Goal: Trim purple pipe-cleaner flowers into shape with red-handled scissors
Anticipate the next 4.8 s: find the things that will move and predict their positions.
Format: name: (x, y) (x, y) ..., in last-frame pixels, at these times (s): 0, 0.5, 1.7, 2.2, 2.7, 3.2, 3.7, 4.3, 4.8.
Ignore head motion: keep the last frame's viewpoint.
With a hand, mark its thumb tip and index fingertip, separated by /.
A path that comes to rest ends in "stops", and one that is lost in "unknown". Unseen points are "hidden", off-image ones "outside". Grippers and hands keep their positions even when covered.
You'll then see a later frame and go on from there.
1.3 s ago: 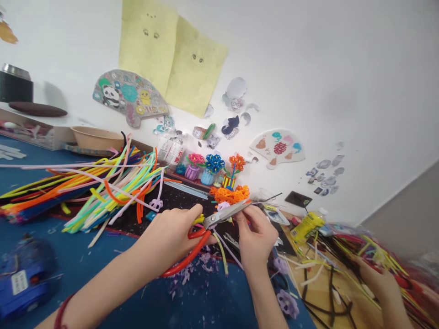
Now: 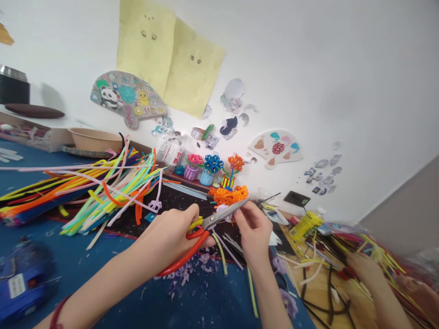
red-handled scissors: (206, 225) (192, 213) (181, 207) (183, 205) (205, 212) (212, 223) (212, 225) (214, 227) (215, 228)
purple pipe-cleaner flower with stem: (223, 211) (213, 226) (207, 223) (203, 217) (221, 212) (228, 205) (226, 206) (224, 211) (225, 211)
left hand: (208, 237)/(191, 231) (212, 217)/(202, 235) (207, 211)/(198, 225) (209, 214)/(196, 214) (209, 229)/(197, 208) (211, 235)/(201, 228) (212, 240)/(201, 233) (213, 240)/(202, 238) (216, 244)/(204, 242)
right hand: (235, 209)/(234, 210) (220, 218)/(219, 220) (225, 217)/(230, 222) (212, 216)/(207, 212) (230, 210)/(225, 208) (239, 210)/(235, 207) (235, 211)/(234, 206) (235, 212)/(232, 213) (237, 213)/(233, 213)

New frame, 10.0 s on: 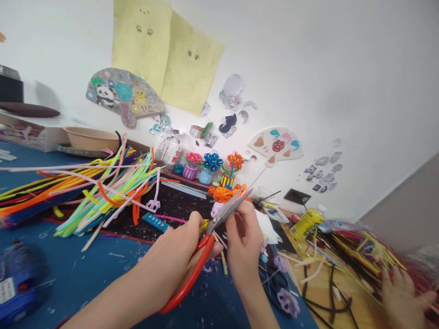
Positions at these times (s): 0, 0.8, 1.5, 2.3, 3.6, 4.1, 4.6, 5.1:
red-handled scissors: (211, 228) (210, 227) (210, 227) (209, 227) (201, 216) (207, 217) (210, 221) (210, 221)
left hand: (212, 243)/(201, 243) (212, 244)/(199, 242) (213, 244)/(198, 242) (208, 241)/(195, 238) (212, 227)/(199, 229) (209, 227)/(193, 227) (209, 233)/(194, 232) (209, 234)/(193, 234)
right hand: (230, 213)/(224, 210) (229, 214)/(223, 210) (230, 213)/(223, 209) (230, 212)/(224, 210) (237, 207)/(235, 209) (232, 210)/(230, 214) (229, 211)/(227, 211) (228, 211)/(225, 211)

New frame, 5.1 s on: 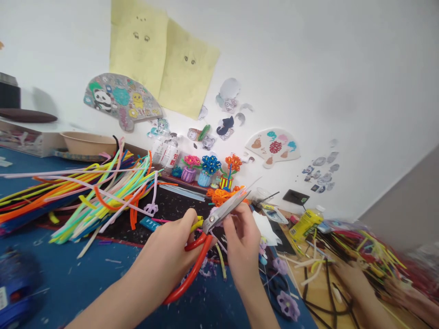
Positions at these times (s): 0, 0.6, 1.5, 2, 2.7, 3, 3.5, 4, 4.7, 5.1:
red-handled scissors: (207, 225) (207, 226) (192, 209) (194, 213) (194, 220) (198, 224) (187, 201) (204, 225) stops
purple pipe-cleaner flower with stem: (217, 218) (217, 217) (196, 235) (200, 222) (200, 221) (200, 221) (200, 221) (213, 206) stops
left hand: (206, 238)/(190, 238) (203, 238)/(187, 238) (206, 225)/(185, 221) (211, 231)/(187, 222) (194, 233)/(185, 225) (189, 236)/(187, 227) (191, 223)/(184, 205) (201, 236)/(191, 227) (205, 239)/(191, 232) (205, 240)/(192, 231)
right hand: (225, 214)/(222, 214) (227, 214)/(222, 214) (201, 228)/(199, 233) (205, 221)/(203, 226) (199, 226)/(197, 232) (197, 231)/(195, 231) (211, 220)/(210, 225) (227, 216)/(225, 216) (229, 217)/(224, 219) (230, 217)/(223, 221)

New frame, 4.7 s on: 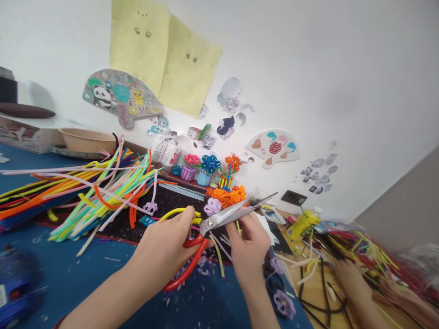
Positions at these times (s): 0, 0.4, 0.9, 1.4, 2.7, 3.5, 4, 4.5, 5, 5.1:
red-handled scissors: (205, 226) (206, 226) (206, 229) (207, 231) (207, 234) stops
purple pipe-cleaner flower with stem: (213, 207) (213, 210) (212, 215) (214, 218) (213, 225) stops
left hand: (204, 239)/(191, 231) (204, 240)/(192, 231) (205, 243)/(191, 237) (205, 247)/(188, 242) (211, 249)/(193, 243) (212, 252)/(190, 247) (212, 250)/(189, 247) (208, 248)/(194, 243) (209, 251)/(195, 243) (210, 251)/(195, 244)

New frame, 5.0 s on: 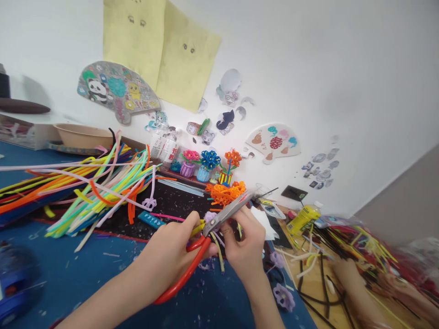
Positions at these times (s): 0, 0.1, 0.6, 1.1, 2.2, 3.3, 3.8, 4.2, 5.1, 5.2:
red-handled scissors: (208, 228) (209, 230) (208, 232) (206, 232) (205, 231) (195, 214) (191, 209) (193, 213) stops
purple pipe-cleaner flower with stem: (211, 218) (211, 219) (214, 225) (215, 227) (214, 227) (212, 230) (203, 236) (202, 232) (190, 260) (190, 260)
left hand: (208, 246)/(193, 239) (209, 247)/(193, 240) (207, 247)/(190, 243) (212, 248)/(189, 245) (211, 247)/(185, 243) (202, 228)/(185, 232) (211, 228)/(189, 225) (210, 237)/(187, 225) (207, 239)/(197, 233) (208, 239)/(197, 233)
right hand: (225, 220)/(218, 220) (225, 220)/(218, 222) (228, 223)/(223, 224) (229, 222)/(224, 228) (230, 223)/(224, 229) (223, 221)/(223, 231) (207, 228)/(208, 234) (207, 219)/(206, 223) (210, 228)/(210, 235) (209, 230)/(209, 238)

